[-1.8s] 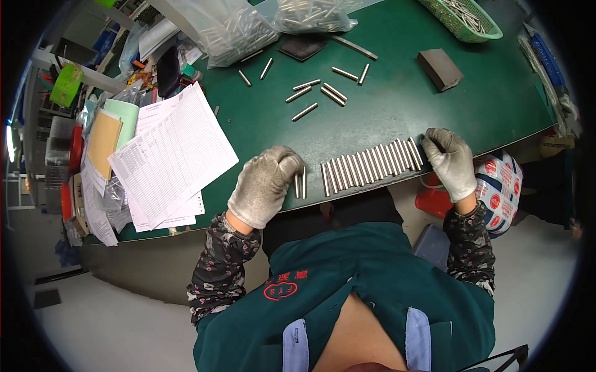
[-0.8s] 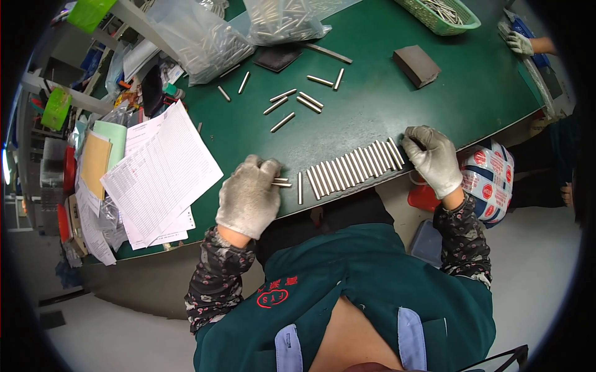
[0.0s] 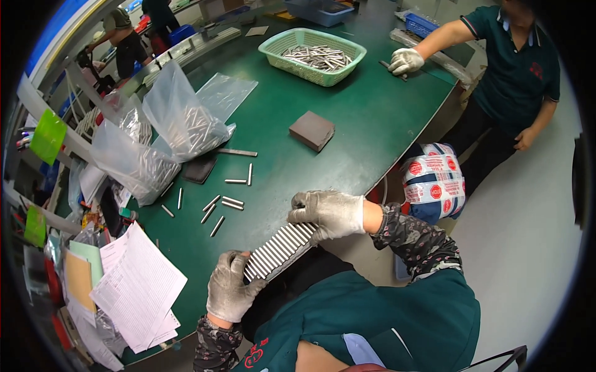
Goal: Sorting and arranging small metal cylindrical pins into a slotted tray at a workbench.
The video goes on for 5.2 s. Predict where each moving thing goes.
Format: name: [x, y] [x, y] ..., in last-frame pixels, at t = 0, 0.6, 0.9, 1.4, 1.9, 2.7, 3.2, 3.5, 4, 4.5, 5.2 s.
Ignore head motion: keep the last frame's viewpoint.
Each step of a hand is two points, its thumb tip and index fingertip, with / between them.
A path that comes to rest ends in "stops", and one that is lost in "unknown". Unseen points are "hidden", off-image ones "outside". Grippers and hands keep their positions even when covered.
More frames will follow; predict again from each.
metal pin: [250, 174] [250, 174] [259, 176] [248, 183] [236, 190] [323, 184] hidden hidden hidden hidden hidden
metal pin: [236, 181] [236, 181] [236, 181] [230, 182] [228, 199] [319, 193] hidden hidden hidden hidden hidden
left hand: [261, 288]/[247, 255] [226, 248]/[208, 223] [225, 224]/[209, 203] [223, 226]/[216, 216] [228, 223]/[217, 216] [225, 246]/[220, 249] [257, 289]/[236, 262] [255, 289]/[240, 265] [222, 234]/[215, 224] [200, 280]/[204, 268] [254, 294]/[235, 266]
right hand: [313, 242]/[289, 220] [278, 195]/[267, 177] [268, 166]/[256, 166] [244, 172]/[236, 166] [243, 191]/[239, 182] [330, 184]/[324, 175] [323, 240]/[304, 205] [325, 233]/[301, 211] [237, 209]/[226, 205] [314, 155]/[305, 157] [329, 223]/[310, 198]

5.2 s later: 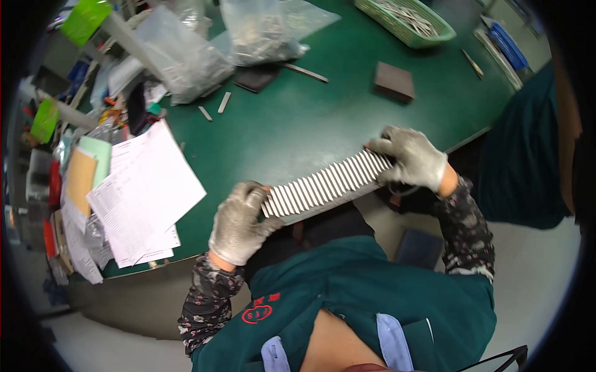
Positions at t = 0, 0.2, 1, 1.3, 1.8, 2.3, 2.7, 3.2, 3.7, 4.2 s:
handful of metal pins: hidden hidden hidden hidden hidden [420, 16] [340, 58] [321, 121] [326, 125] [327, 122]
left hand: [278, 227]/[268, 191] [285, 220]/[272, 177] [244, 189]/[239, 175] [238, 196]/[236, 183] [238, 196]/[236, 188] [246, 195]/[242, 185] [244, 173]/[238, 161] [314, 147]/[301, 108] [317, 151]/[311, 128] [323, 154]/[322, 134]
right hand: [380, 179]/[370, 147] [388, 175]/[380, 142] [432, 36]/[424, 28] [407, 39]/[403, 27] [404, 32]/[406, 31] [418, 19]/[419, 18] [343, 65]/[336, 57] [333, 131]/[321, 99] [366, 124]/[362, 117] [346, 140]/[346, 130]

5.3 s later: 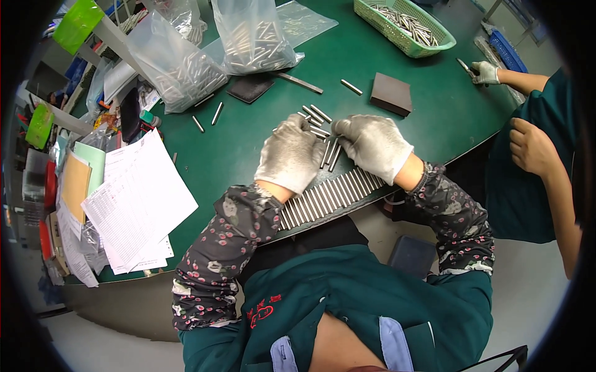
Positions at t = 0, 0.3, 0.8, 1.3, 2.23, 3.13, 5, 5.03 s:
handful of metal pins: [320, 132] [306, 123] stops
left hand: [318, 148]/[307, 146] [286, 146]/[278, 140] [288, 159]/[279, 138] [284, 161]/[278, 142] [296, 140]/[295, 120] [376, 151]/[385, 139] [295, 142]/[290, 128] [294, 142]/[290, 127]
right hand: [344, 141]/[336, 133] [320, 175]/[324, 139] [315, 163]/[326, 136] [336, 150]/[315, 147] [393, 158]/[395, 150] [399, 156]/[402, 155] [331, 132]/[328, 127] [329, 132]/[327, 127]

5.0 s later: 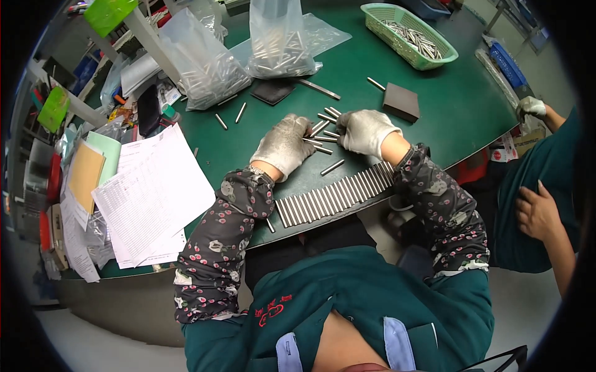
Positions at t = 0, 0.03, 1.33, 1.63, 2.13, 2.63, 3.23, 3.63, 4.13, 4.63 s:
left hand: [310, 147]/[306, 133] [310, 147]/[306, 132] [321, 158]/[315, 144] [332, 151]/[327, 138] [331, 148]/[323, 140] [333, 142]/[322, 138] [329, 145]/[323, 140] [378, 140]/[378, 131] [398, 151]/[405, 146] [390, 151]/[398, 142]
right hand: [346, 138]/[343, 134] [344, 138]/[341, 134] [415, 154]/[404, 149] [388, 151]/[380, 142] [363, 145]/[355, 141] [359, 133]/[346, 127] [401, 135]/[400, 131] [427, 138]/[430, 131] [427, 142]/[425, 139] [434, 131]/[431, 127]

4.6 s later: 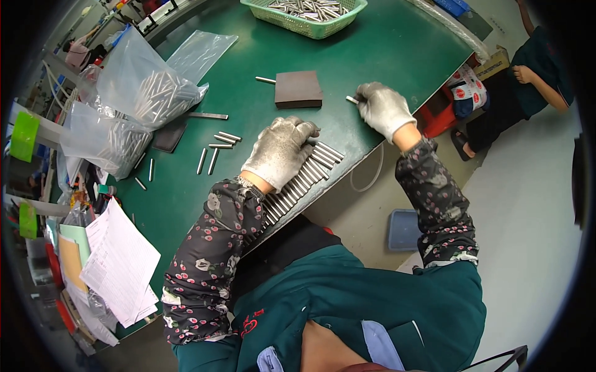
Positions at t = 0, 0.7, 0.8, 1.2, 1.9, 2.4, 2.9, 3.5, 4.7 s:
dark brown rectangular block: [298, 89] [298, 89] [298, 89] [298, 89] [298, 89] [292, 90] [331, 68] stops
row of metal pins: [296, 187] [296, 187] [292, 189] [289, 189] [275, 205] stops
metal pin: [265, 80] [265, 80] [265, 80] [265, 80] [265, 80] [265, 80] [261, 81] [240, 114] hidden
left hand: [308, 148]/[314, 134] [305, 151]/[307, 143] [303, 147]/[307, 138] [290, 149]/[294, 139] [276, 149]/[281, 133] [211, 172]/[188, 147] [223, 158]/[213, 139] [232, 141]/[225, 128] [271, 142]/[274, 136]
right hand: [362, 102]/[358, 97] [340, 150]/[332, 141] [340, 157]/[327, 138] [337, 169]/[317, 143] [353, 139]/[343, 139] [309, 107]/[296, 69] [278, 87]/[274, 79] [251, 116]/[257, 108] [353, 119]/[355, 116]

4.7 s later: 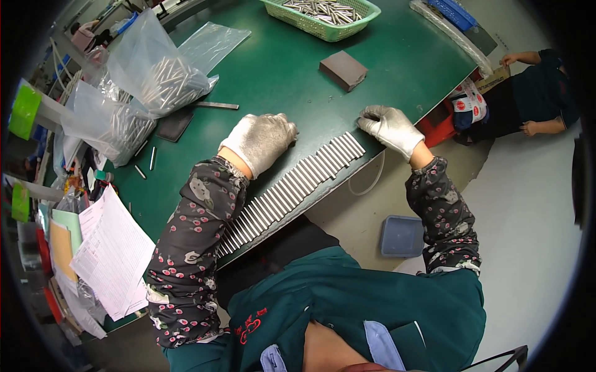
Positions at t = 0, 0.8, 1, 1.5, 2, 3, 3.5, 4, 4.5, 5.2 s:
row of metal pins: [290, 191] [290, 191] [300, 185] [295, 194] [293, 196] [299, 193] [300, 193] [318, 176] [295, 170] [344, 159]
left hand: [278, 138]/[281, 133] [312, 144]/[325, 124] [314, 161]/[321, 131] [330, 178]/[332, 138] [328, 181]/[332, 139] unknown
right hand: [360, 123]/[361, 119] [362, 141]/[358, 128] [358, 143]/[356, 129] [340, 143]/[352, 127] [347, 154]/[354, 129] [344, 150]/[352, 128] [357, 143]/[351, 126] [366, 134]/[358, 126] [367, 132]/[358, 127] [364, 154]/[358, 129]

